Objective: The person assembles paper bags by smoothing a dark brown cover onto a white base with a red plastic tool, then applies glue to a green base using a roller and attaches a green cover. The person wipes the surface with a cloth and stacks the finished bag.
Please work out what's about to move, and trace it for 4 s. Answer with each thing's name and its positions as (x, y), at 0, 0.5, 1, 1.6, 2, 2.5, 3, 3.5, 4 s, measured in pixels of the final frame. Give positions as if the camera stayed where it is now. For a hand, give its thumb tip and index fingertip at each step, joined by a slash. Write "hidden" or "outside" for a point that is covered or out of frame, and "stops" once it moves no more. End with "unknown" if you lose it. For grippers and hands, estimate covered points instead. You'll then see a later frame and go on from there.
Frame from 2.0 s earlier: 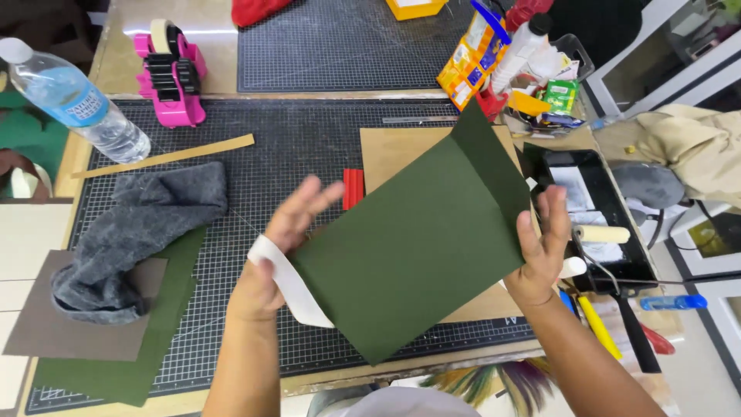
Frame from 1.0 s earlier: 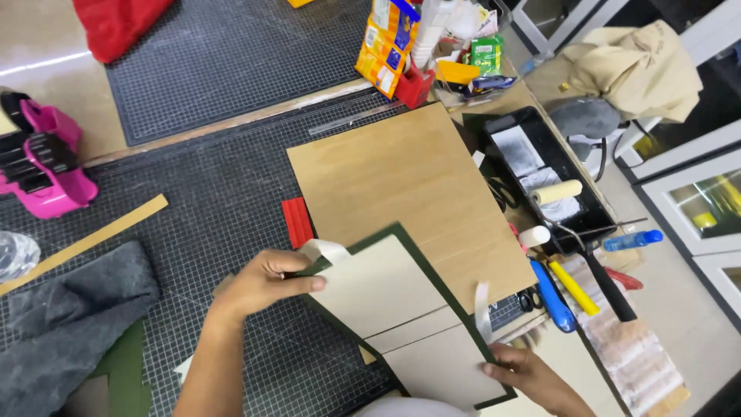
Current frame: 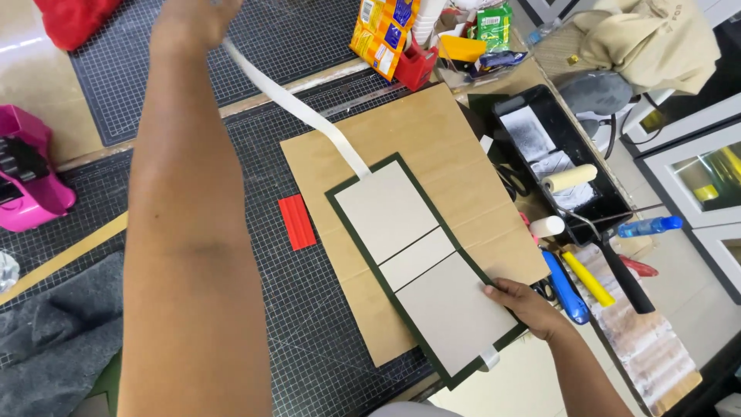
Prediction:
glue roller with black handle: (581, 218) (581, 218) (587, 219) (627, 220) (590, 178) (590, 171) (610, 186) (613, 185) (506, 261)
left hand: outside (398, 286)/(393, 239) (576, 298)/(580, 282) (584, 245)/(585, 249) (588, 244)/(589, 249) (589, 241)/(590, 247) (587, 244)/(590, 251) (578, 246)/(584, 251) (486, 306)/(487, 299)
right hand: (486, 287)/(486, 283) (498, 286)/(507, 270) (601, 271)/(602, 242) (644, 255)/(631, 235) (602, 208)/(589, 188) (615, 187)/(598, 173) (630, 216)/(613, 201) (634, 212)/(620, 193) (552, 292)/(530, 267)

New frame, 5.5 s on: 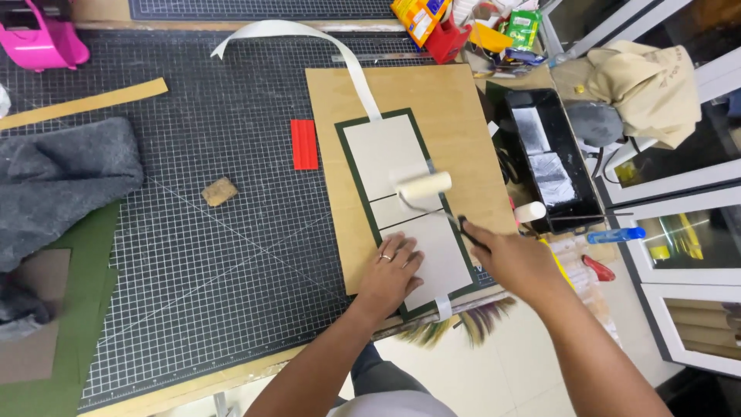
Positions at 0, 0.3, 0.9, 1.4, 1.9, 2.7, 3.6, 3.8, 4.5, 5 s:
glue roller with black handle: (438, 211) (417, 158) (414, 148) (409, 141) (418, 213) (393, 163) (412, 212) (395, 211) (362, 153) (365, 151)
right hand: (478, 250)/(467, 228) (448, 195)/(439, 174) (449, 177)/(440, 159) (446, 176)/(436, 153) (463, 248)/(451, 230) (429, 198)/(420, 178) (465, 253)/(454, 231) (436, 248)/(427, 228) (393, 188)/(388, 167) (398, 179)/(395, 160)

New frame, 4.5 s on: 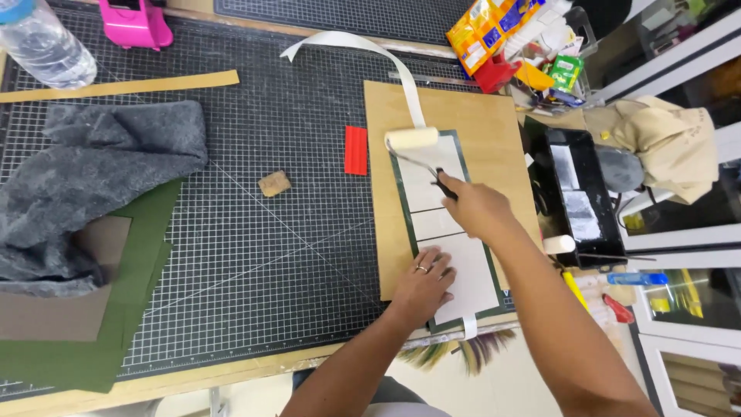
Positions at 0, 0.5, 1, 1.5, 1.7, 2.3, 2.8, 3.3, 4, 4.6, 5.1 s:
glue roller with black handle: (423, 164) (425, 163) (425, 166) (434, 199) (445, 236) (444, 236) (444, 238) (443, 232) (422, 160) (422, 156) (445, 243)
right hand: (449, 202)/(443, 181) (455, 193)/(450, 176) (455, 203)/(448, 183) (466, 238)/(459, 216) (487, 274)/(478, 252) (486, 273)/(475, 250) (486, 278)/(474, 255) (486, 268)/(477, 248) (448, 195)/(443, 173) (450, 190)/(444, 170) (485, 280)/(474, 258)

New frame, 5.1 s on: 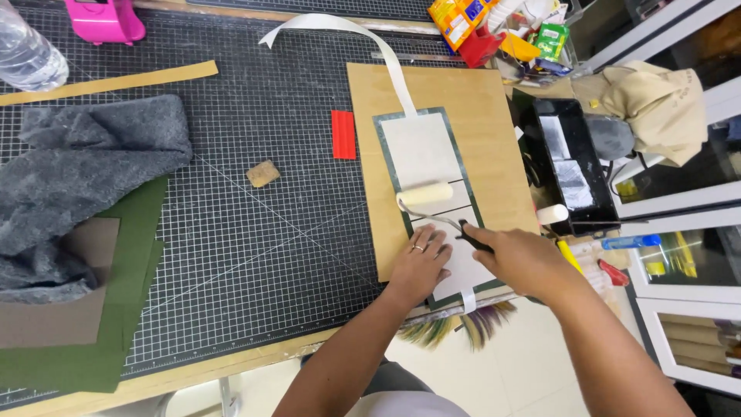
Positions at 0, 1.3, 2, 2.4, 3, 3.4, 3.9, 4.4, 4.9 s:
glue roller with black handle: (438, 219) (444, 218) (444, 222) (442, 221) (471, 203) (468, 215) (467, 197) (473, 202) (455, 143)
right hand: (479, 253)/(468, 231) (483, 251)/(473, 232) (487, 258)/(475, 237) (484, 257)/(472, 238) (521, 248)/(509, 230) (515, 250)/(504, 233) (508, 234)/(496, 216) (516, 238)/(505, 223) (495, 169)/(488, 152)

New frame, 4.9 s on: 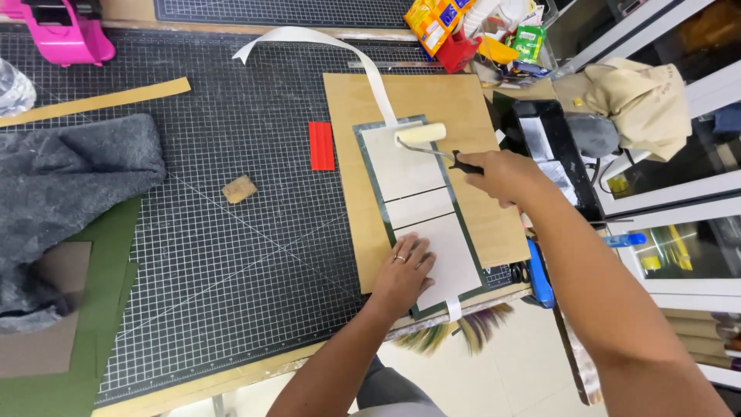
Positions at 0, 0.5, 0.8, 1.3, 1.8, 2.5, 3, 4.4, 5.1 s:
green-edged board base with white ribbons: (418, 208) (418, 208) (418, 208) (418, 208) (418, 208) (428, 207) (426, 163) (274, 259) (281, 246)
glue roller with black handle: (433, 152) (426, 138) (456, 205) (564, 194) (564, 211) (562, 206) (562, 206) (562, 206) hidden
gray cloth: (66, 191) (66, 191) (66, 191) (66, 191) (66, 191) (66, 191) (66, 191) (66, 191) (32, 198)
left hand: (434, 282)/(433, 255) (435, 282)/(433, 256) (434, 282)/(432, 254) (432, 275)/(435, 257) (437, 277)/(436, 258) (422, 264)/(394, 248) (274, 203)/(265, 175) (286, 72)/(311, 50) (31, 204)/(37, 160)
right hand: (472, 178)/(465, 160) (463, 165)/(454, 148) (502, 238)/(492, 219) (608, 247)/(600, 223) (590, 248)/(594, 233) (464, 242)/(470, 237) (477, 185)/(477, 176) (329, 299)/(345, 276) (342, 279)/(354, 271)

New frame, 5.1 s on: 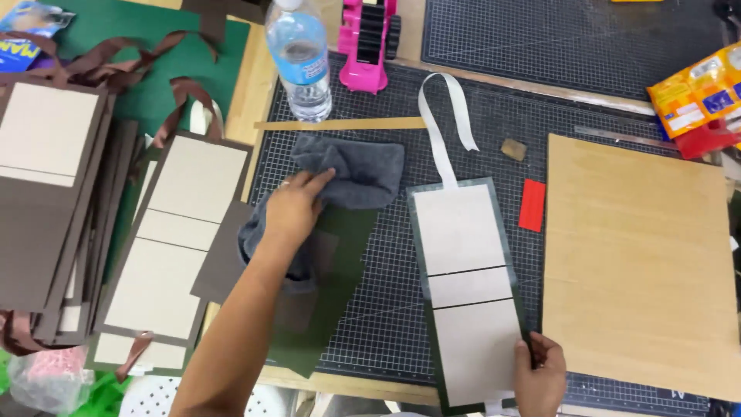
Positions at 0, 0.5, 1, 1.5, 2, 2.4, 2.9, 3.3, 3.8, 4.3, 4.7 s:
green-edged board base with white ribbons: (469, 287) (476, 332) stops
gray cloth: (318, 197) (228, 223) (236, 234) stops
dark green cover sheet: (345, 249) (345, 249) (328, 224) (326, 253) (378, 257) (426, 247) (450, 248) (483, 271) (479, 256) (467, 241) (464, 241)
left hand: (316, 201)/(332, 171) (229, 252)/(229, 216) (295, 287)/(267, 237) (292, 272)/(223, 232) (294, 273)/(315, 272) (375, 251)/(369, 244) (409, 249)/(402, 242) (436, 269)/(427, 259) (427, 244)/(422, 237) (390, 221)/(399, 212) (394, 226)/(404, 220)
right hand: (523, 343)/(533, 337) (418, 295)/(427, 273) (344, 235)/(367, 194) (380, 272)/(385, 277) (449, 296)/(446, 319) (479, 257)/(482, 249) (499, 274)/(499, 271) (526, 281)/(525, 282) (517, 260)/(521, 255) (504, 245)/(512, 238) (504, 246)/(509, 238)

